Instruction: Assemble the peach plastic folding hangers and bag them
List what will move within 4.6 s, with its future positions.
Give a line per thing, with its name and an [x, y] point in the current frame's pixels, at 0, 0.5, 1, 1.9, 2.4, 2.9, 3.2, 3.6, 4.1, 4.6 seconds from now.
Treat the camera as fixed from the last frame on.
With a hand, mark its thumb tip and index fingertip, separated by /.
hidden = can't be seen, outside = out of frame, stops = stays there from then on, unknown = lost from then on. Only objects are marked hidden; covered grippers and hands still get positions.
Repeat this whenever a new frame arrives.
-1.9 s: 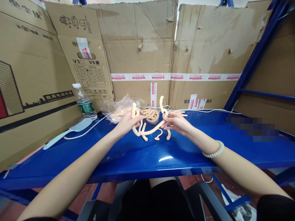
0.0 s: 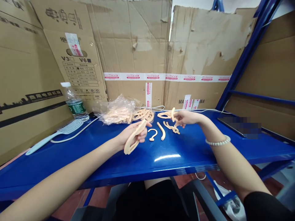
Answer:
peach folding hanger: [135, 137] [139, 134] [140, 133] [140, 126] [139, 125] [134, 123] [135, 123] [136, 125] [146, 130] [147, 129]
peach hanger end clip: [174, 118] [177, 127] hidden hidden hidden hidden hidden hidden hidden hidden
left hand: [147, 126]/[150, 127] [142, 122]/[146, 121] [140, 123]/[146, 118] [144, 119]/[140, 125] [143, 119]/[139, 123] [133, 118]/[135, 121] [136, 118]/[135, 121] [137, 118]/[136, 122] [148, 130]/[149, 128] [146, 127]/[146, 131]
right hand: [173, 127]/[173, 123] [174, 126]/[172, 120] [146, 146]/[147, 147] [147, 139]/[150, 131] [150, 134]/[151, 134] [157, 127]/[158, 123] [165, 131]/[165, 131] [167, 137]/[164, 137] [157, 131]/[151, 131] [154, 123]/[153, 124]

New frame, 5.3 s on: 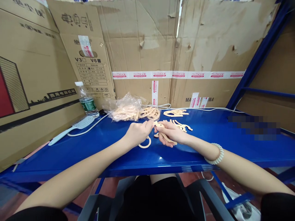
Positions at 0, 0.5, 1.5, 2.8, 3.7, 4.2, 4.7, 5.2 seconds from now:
peach folding hanger: [153, 130] [147, 134] [143, 125] [152, 132] [144, 130] hidden hidden hidden
left hand: [152, 127]/[151, 127] [150, 124]/[149, 126] [137, 113]/[138, 114] [154, 132]/[151, 134] [141, 133]/[146, 138] [148, 143]/[150, 135] [152, 138]/[151, 135] [149, 133]/[149, 132]
right hand: [156, 126]/[156, 131] [160, 121]/[161, 128] [154, 135]/[150, 127] [154, 136]/[158, 136] [155, 135]/[154, 134] [155, 139]/[153, 135] [174, 131]/[168, 119] [179, 130]/[174, 120]

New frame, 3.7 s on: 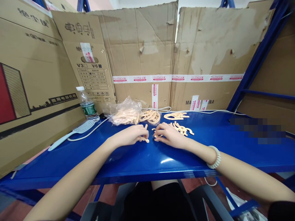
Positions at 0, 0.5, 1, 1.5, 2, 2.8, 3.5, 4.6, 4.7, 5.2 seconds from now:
peach folding hanger: [175, 117] [175, 117] [175, 117] [175, 117] [175, 117] [169, 111] [155, 132] [156, 131] [155, 131] [151, 145]
left hand: [142, 138]/[146, 142] [148, 147]/[151, 139] [152, 142]/[151, 140] [150, 137]/[150, 136] [150, 139]/[150, 137] [147, 132]/[150, 131] [160, 140]/[159, 129] [154, 126]/[152, 124] [153, 125]/[152, 126] [159, 136]/[162, 139]
right hand: [155, 140]/[154, 138] [155, 143]/[154, 139] [175, 135]/[168, 123] [180, 134]/[175, 123] [172, 128]/[168, 117] [171, 116]/[169, 107] [162, 133]/[153, 127] [169, 120]/[172, 117] [167, 122]/[171, 119] [161, 134]/[161, 133]

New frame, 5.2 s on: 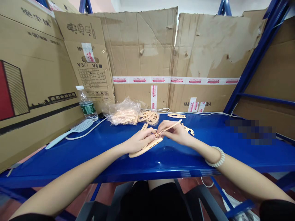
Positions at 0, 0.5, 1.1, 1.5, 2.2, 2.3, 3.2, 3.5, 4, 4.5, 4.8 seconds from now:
peach folding hanger: [148, 144] [145, 151] [144, 139] [145, 138] [152, 132] [153, 131] [142, 127] [143, 127] [147, 129] [152, 132] [152, 130]
left hand: [157, 136]/[159, 138] [156, 138]/[154, 147] [151, 125]/[154, 128] [147, 124]/[153, 124] [155, 127]/[152, 134] [154, 126]/[150, 133] [142, 123]/[143, 127] [142, 123]/[143, 128] [147, 124]/[148, 131] [153, 130]/[151, 135] [150, 128]/[150, 131]
right hand: [159, 134]/[159, 133] [162, 137]/[159, 142] [186, 130]/[182, 123] [158, 140]/[153, 139] [155, 141]/[154, 142] [157, 138]/[156, 139] [172, 131]/[171, 131] [177, 132]/[173, 134] [170, 127]/[162, 126] [163, 135]/[156, 133] [161, 128]/[160, 124]

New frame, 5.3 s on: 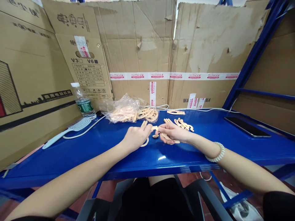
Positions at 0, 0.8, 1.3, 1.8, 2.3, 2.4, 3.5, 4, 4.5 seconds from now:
peach folding hanger: [154, 131] [139, 135] [142, 132] [147, 132] [153, 128] [152, 129] [140, 131] [140, 132] hidden
peach hanger end clip: hidden [175, 116] [184, 123] hidden hidden hidden hidden hidden hidden
peach hanger hook: hidden hidden hidden hidden hidden hidden [162, 127] [158, 129] [154, 130]
left hand: [153, 131]/[151, 131] [148, 122]/[146, 129] [141, 118]/[142, 122] [145, 120]/[144, 122] [153, 134]/[156, 126] [154, 136]/[157, 131] [138, 134]/[140, 135] [135, 136]/[142, 140] [144, 142]/[149, 132]
right hand: [156, 130]/[157, 135] [171, 112]/[170, 117] [188, 122]/[182, 123] [153, 146]/[147, 134] [154, 138]/[159, 135] [154, 139]/[159, 135] [157, 128]/[159, 128] [156, 133]/[155, 131] [153, 137]/[151, 133]

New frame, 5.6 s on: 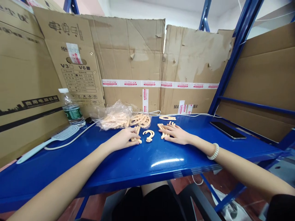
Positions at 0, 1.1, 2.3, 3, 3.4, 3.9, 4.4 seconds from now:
peach folding hanger: [167, 118] [167, 116] [147, 138] [149, 137] [147, 140] [146, 132] [144, 137]
left hand: [140, 142]/[141, 140] [139, 140]/[141, 137] [148, 135]/[146, 133] unknown
right hand: [164, 139]/[158, 131] [170, 115]/[171, 115] [146, 129]/[147, 128] [151, 135]/[149, 133] [154, 124]/[150, 132] [157, 124]/[159, 125] [153, 131]/[155, 129]

